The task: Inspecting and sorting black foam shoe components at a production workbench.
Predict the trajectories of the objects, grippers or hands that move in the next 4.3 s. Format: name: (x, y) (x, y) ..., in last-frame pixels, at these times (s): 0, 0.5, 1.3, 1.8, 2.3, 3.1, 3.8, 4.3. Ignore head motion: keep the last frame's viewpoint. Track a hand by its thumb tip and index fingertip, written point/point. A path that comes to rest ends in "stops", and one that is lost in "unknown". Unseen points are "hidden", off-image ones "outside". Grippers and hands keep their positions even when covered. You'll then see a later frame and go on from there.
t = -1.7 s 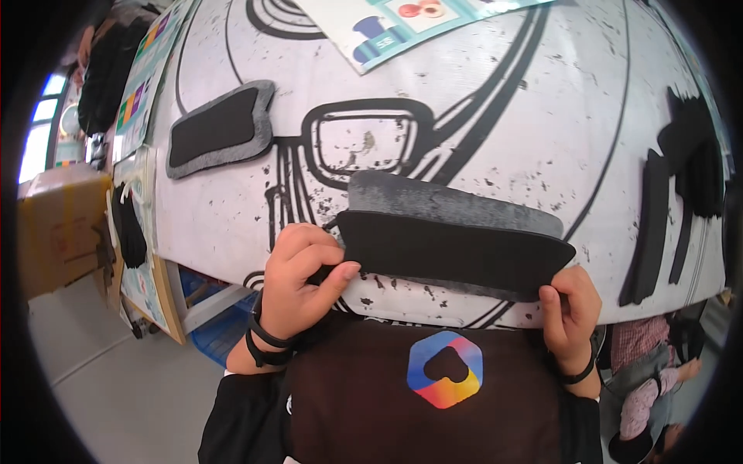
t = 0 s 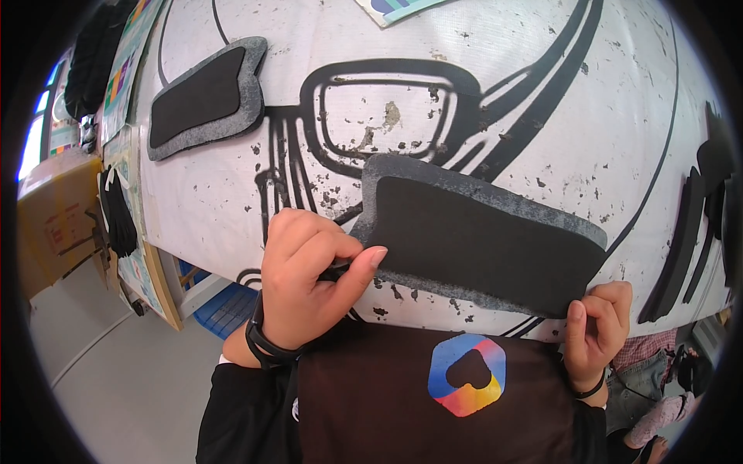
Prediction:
black foam pad: (488, 244) (484, 250) (478, 250) (486, 250) (478, 252) stops
left hand: (372, 252)/(353, 257) (357, 247)/(339, 256) (350, 263)/(329, 271) (381, 280)/(354, 273) (359, 270)/(338, 271) (345, 260)/(333, 272) (349, 262)/(336, 273) (352, 264)/(341, 272)
right hand: (571, 305)/(579, 308) (560, 303)/(571, 307) (556, 299)/(568, 302) (574, 297)/(580, 301) (569, 293)/(578, 296) stops

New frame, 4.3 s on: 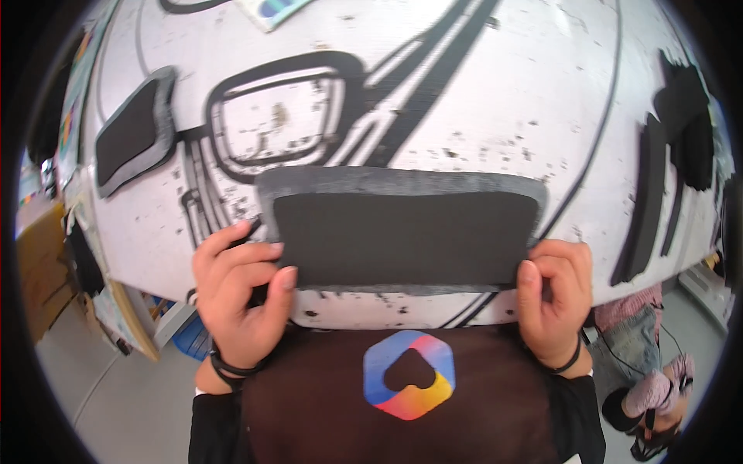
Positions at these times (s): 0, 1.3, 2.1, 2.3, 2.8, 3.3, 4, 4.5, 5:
black foam pad: (404, 239) (399, 232) (404, 233) (410, 233) (417, 220) (413, 264) hidden hidden hidden
black leather piece with gray backing: (402, 231) (402, 231) (402, 231) (402, 231) (415, 222) (410, 263) (434, 245) (429, 238) (429, 233)
left hand: (285, 268)/(273, 278) (280, 259)/(270, 269) (281, 259)/(258, 276) (288, 272)/(279, 264) (409, 305)/(408, 205) (320, 308)/(339, 279) (338, 247)/(299, 167) (359, 282)/(363, 258) (352, 280)/(367, 256)
right hand: (524, 265)/(532, 272) (517, 262)/(526, 267) (506, 264)/(528, 269) (528, 269)/(560, 268) (424, 292)/(434, 201) (491, 311)/(491, 266) (541, 230)/(592, 179) (465, 287)/(499, 228) (420, 310)/(423, 260)

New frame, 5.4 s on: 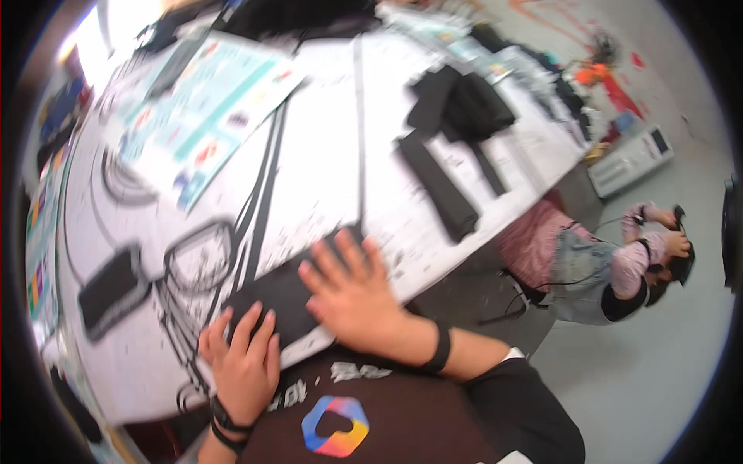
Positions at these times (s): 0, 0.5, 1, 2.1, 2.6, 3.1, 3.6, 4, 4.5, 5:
black foam pad: hidden hidden hidden hidden hidden hidden (246, 255) (277, 281) (302, 287) (275, 269)
black leather piece with gray backing: (290, 296) (311, 276) (296, 286) (296, 297) (301, 295) (297, 297) (245, 257) (274, 283) (299, 284) (274, 266)
left hand: (271, 343)/(267, 321) (270, 338)/(267, 317) (267, 337)/(265, 318) (249, 312)/(223, 292) (233, 297)/(226, 296) (247, 319)/(219, 276) (252, 358)/(246, 347) (281, 370)/(293, 364) (214, 333)/(168, 278) (229, 310)/(228, 293)
right hand: (311, 306)/(306, 272) (275, 326)/(258, 283) unknown

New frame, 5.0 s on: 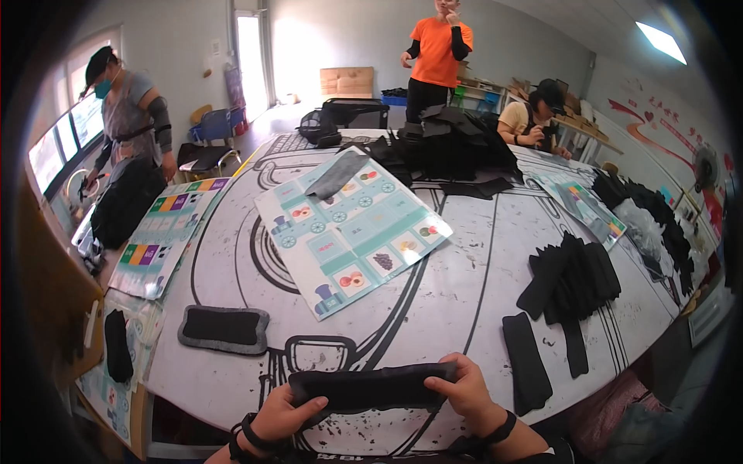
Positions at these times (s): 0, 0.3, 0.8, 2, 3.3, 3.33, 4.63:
black foam pad: (374, 391) (345, 403) (210, 316) (223, 329) (203, 338) stops
black leather piece with gray backing: (374, 389) (353, 399) (221, 312) (228, 328) (214, 332) stops
left hand: (324, 401)/(328, 389) (296, 402)/(299, 391) (192, 313)/(192, 311) (195, 322)/(189, 312) (344, 239)/(343, 208) (356, 236)/(354, 206) (322, 262)/(318, 249)
right hand: (425, 381)/(433, 368) (419, 406)/(420, 387) (280, 300)/(284, 290) (264, 322)/(285, 326) (439, 341)/(435, 352) (430, 345)/(429, 354) (376, 386)/(373, 378)

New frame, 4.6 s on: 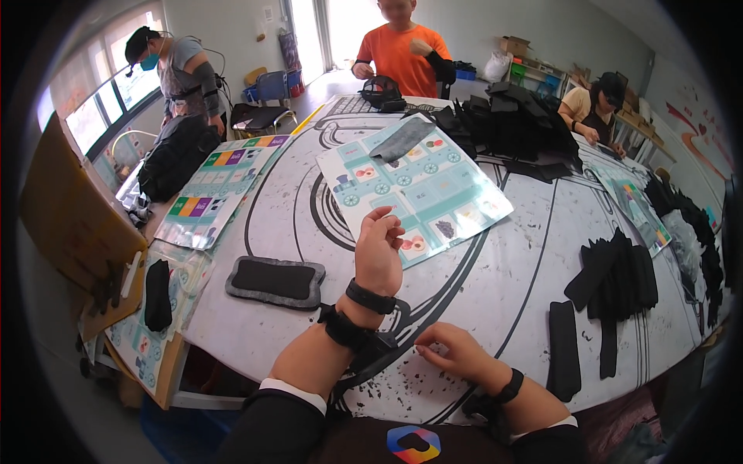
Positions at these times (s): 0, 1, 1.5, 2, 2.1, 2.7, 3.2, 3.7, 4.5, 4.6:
left hand: (390, 222)/(386, 208) (404, 231)/(399, 215) (407, 232)/(410, 219) (445, 148)/(450, 147) (472, 179)/(484, 182) (478, 288)/(499, 269) (364, 187)/(372, 169) (245, 160)/(252, 163) (372, 163)/(370, 152) (376, 168)/(370, 154)
right hand: (422, 352)/(420, 344) (425, 352)/(424, 346) (421, 351)/(419, 345) (416, 354)/(415, 349) (421, 351)/(421, 347) (424, 339)/(423, 333) (424, 338)/(425, 333) (429, 338)/(430, 334) (424, 351)/(425, 334) (423, 354)/(424, 333)

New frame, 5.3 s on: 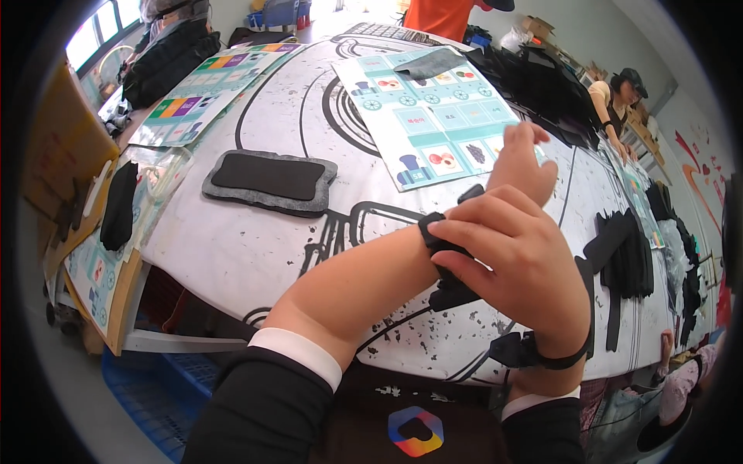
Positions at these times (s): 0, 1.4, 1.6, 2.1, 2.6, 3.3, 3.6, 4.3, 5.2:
left hand: (542, 163)/(538, 139) (573, 256)/(574, 246) (571, 263)/(576, 254) (563, 256)/(561, 243) (517, 145)/(512, 126) (520, 128)/(514, 103) (505, 139)/(503, 113) (504, 163)/(501, 145) (444, 114)/(431, 108)
right hand: (447, 260)/(445, 232) (489, 212)/(498, 214) (489, 209)/(497, 209) (497, 199)/(498, 190) (372, 449)/outside (412, 360)/(436, 314) (405, 256)/(436, 215) (453, 208)/(485, 178) (435, 208)/(424, 190)

